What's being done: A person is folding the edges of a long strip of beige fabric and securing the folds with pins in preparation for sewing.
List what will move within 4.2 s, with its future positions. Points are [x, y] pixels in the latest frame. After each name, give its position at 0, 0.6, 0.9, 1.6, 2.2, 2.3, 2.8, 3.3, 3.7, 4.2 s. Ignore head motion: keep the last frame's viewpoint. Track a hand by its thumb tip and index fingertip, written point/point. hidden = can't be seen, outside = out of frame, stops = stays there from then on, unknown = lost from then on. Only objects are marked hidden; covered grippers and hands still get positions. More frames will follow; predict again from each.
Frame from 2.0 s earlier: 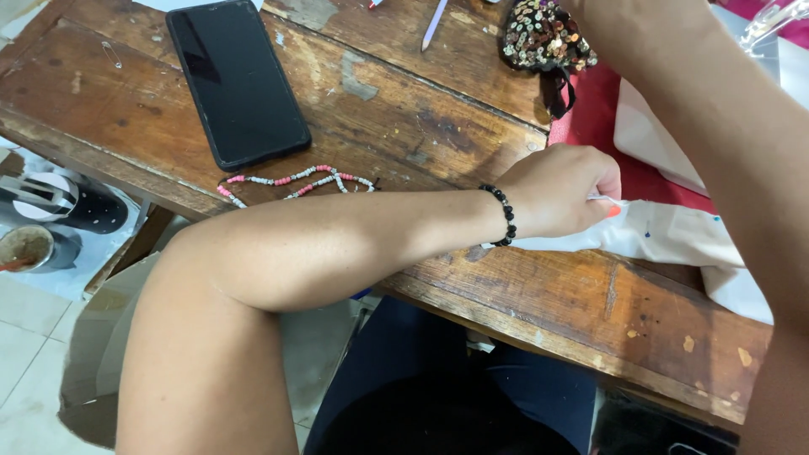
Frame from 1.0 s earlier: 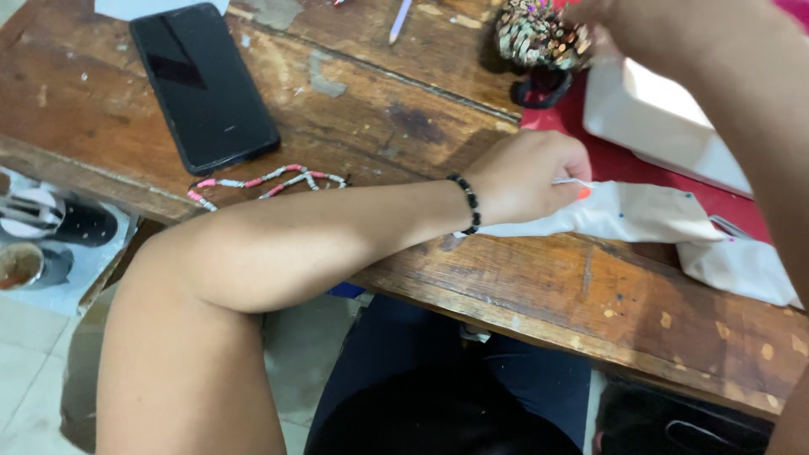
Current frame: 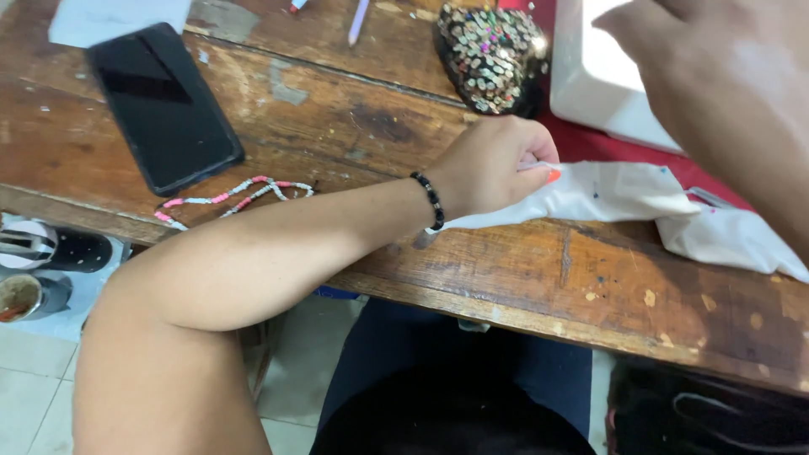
long beige fabric strip: [632, 192] [664, 187] [663, 191] [664, 187] [666, 185] [670, 185] [634, 190] [647, 183] [629, 189] [634, 188]
left hand: [553, 167]/[551, 171] [559, 177]/[558, 182] [549, 181]/[560, 186] [587, 201]/[581, 198] [575, 186]/[571, 166] [576, 189]/[573, 171] [588, 185]/[581, 154] [523, 175]/[554, 159] [523, 178]/[550, 162] [530, 176]/[551, 187]
right hand: [637, 24]/[628, 54] [573, 224]/[565, 220] [566, 229]/[561, 227] [573, 222]/[570, 226] [577, 215]/[576, 214] [577, 215]/[580, 213] [579, 192]/[589, 147] [600, 179]/[599, 167] [589, 202]/[589, 171] [599, 191]/[590, 175]

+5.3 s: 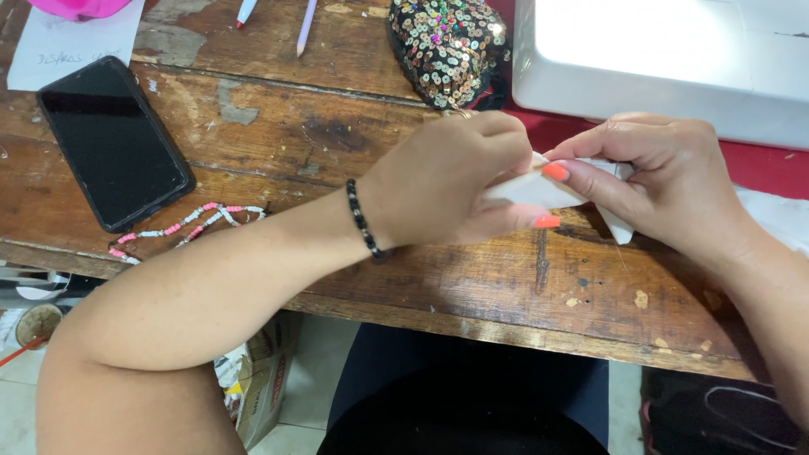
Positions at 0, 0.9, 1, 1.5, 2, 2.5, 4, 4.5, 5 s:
long beige fabric strip: [600, 174] [598, 181] [598, 180] [600, 186] [584, 189] [576, 192] [575, 196] [575, 204] [560, 182]
black sequined pincushion: [446, 48] [446, 48] [446, 48] [446, 48] [446, 48] [446, 48] [434, 64] [393, 55] [393, 55]
left hand: [539, 215]/[509, 183] [532, 204]/[542, 136] [533, 193]/[537, 154] [518, 171]/[509, 178] [515, 191]/[515, 193] [522, 199]/[521, 203] [496, 180]/[493, 183] [495, 183]/[492, 186] [495, 192]/[487, 190]
right hand: [554, 170]/[550, 164] [555, 174]/[546, 167] [552, 178]/[547, 168] [551, 187]/[544, 174] [549, 195]/[547, 181] [540, 199]/[539, 185] [437, 23]/[437, 17] [509, 96]/[510, 93] [503, 227]/[509, 219]

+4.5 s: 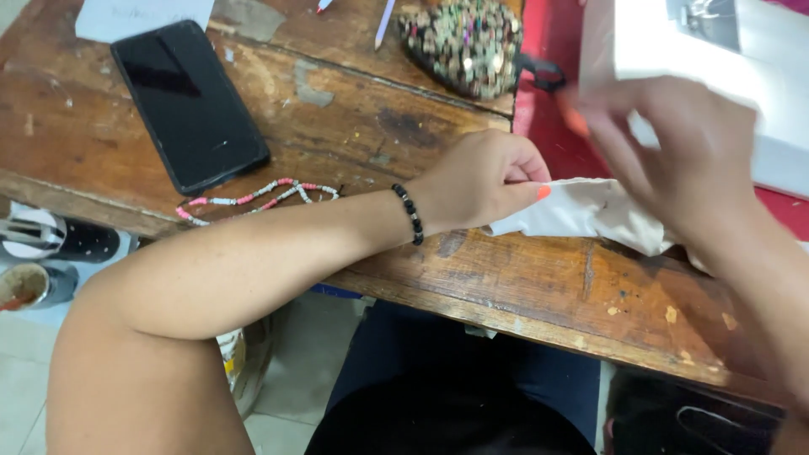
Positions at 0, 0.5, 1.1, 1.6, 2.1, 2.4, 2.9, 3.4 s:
long beige fabric strip: [626, 217] [613, 195] [641, 200] [657, 198] [613, 200] [614, 235] [618, 233] [749, 237]
blue-headed sewing pin: hidden [551, 206] [556, 208] [563, 199] [596, 215] stops
left hand: [547, 190]/[541, 192] [545, 199]/[536, 196] [547, 197]/[551, 195] [551, 187]/[546, 210] [551, 183]/[563, 196] [520, 191]/[541, 195] [531, 169]/[542, 172] [584, 173]/[544, 185]
right hand: [573, 107]/[572, 105] [552, 233]/[562, 226] [574, 209]/[557, 221] [610, 238]/[560, 221] [584, 225]/[573, 168] [574, 211]/[569, 199] [584, 185]/[579, 177] [586, 178]/[577, 172]

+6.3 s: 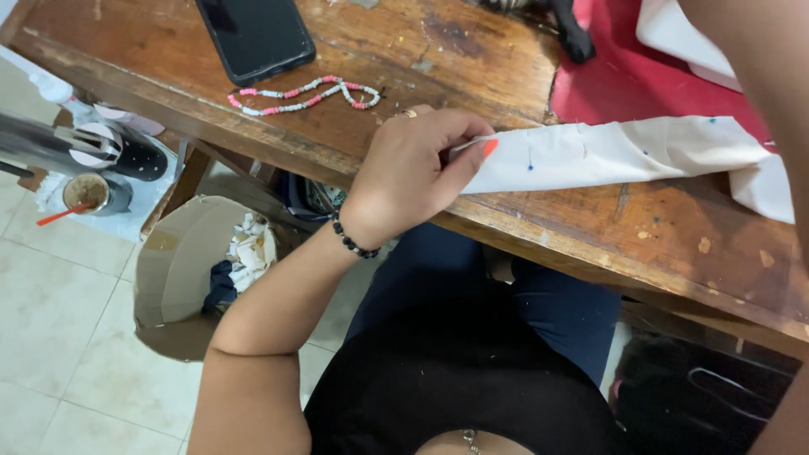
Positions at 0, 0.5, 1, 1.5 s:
long beige fabric strip: [664, 145] [690, 136] [697, 126] [706, 126]
left hand: [486, 144]/[494, 142] [517, 153]/[511, 156] [529, 170]/[523, 171] [531, 159]/[523, 171]

